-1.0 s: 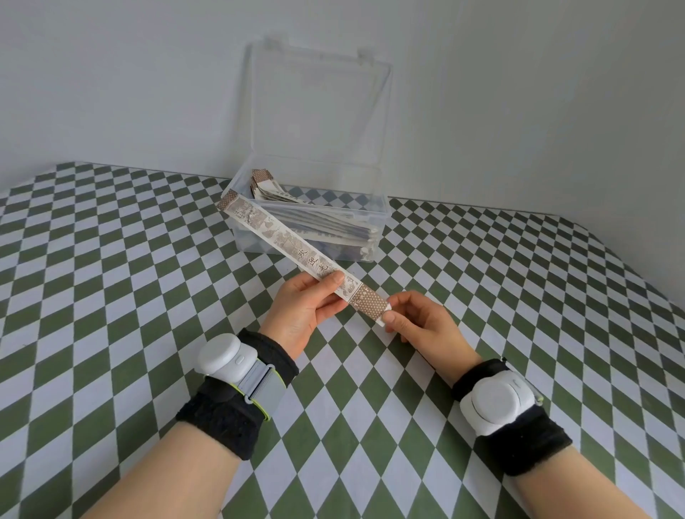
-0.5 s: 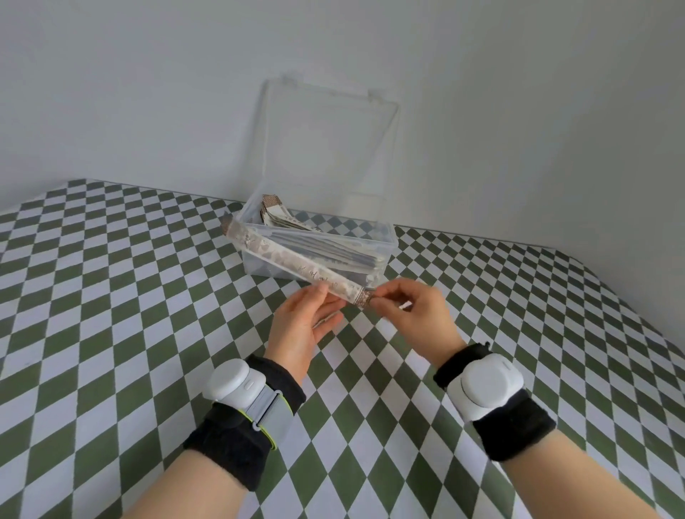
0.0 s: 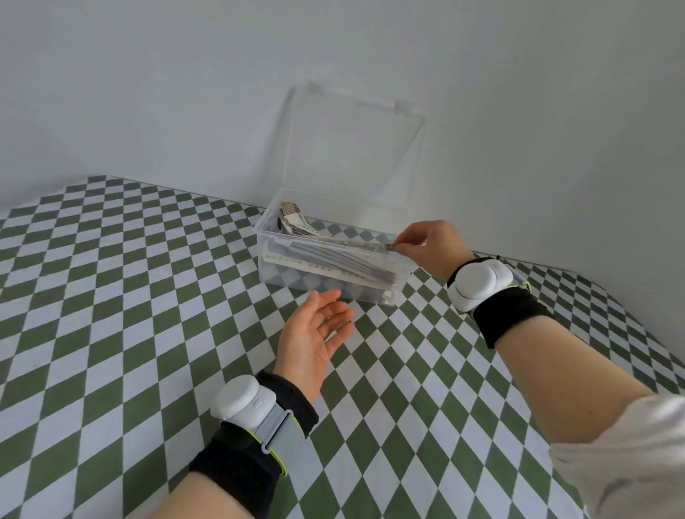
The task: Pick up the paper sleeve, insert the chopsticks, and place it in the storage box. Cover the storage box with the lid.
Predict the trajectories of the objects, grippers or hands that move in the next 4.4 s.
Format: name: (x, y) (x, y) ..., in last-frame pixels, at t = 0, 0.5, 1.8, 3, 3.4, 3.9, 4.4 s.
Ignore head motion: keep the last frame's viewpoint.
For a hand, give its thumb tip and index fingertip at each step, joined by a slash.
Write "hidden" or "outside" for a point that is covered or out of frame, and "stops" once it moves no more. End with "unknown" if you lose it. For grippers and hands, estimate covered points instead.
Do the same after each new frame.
clear plastic hinged box lid: (351, 150) (351, 150) (353, 149) (344, 220) (342, 224) (339, 223) (350, 193)
left hand: (315, 290)/(340, 289) (310, 287)/(334, 285) (284, 159)/(290, 163) (286, 216)/(292, 207) (296, 234)/(294, 208) (292, 245)/(290, 209) (314, 211)/(307, 178)
right hand: (395, 245)/(392, 248) (369, 260)/(379, 267) (418, 183)/(413, 196) (383, 262)/(398, 237) (385, 263)/(399, 238) (385, 264)/(398, 239) (393, 228)/(405, 210)

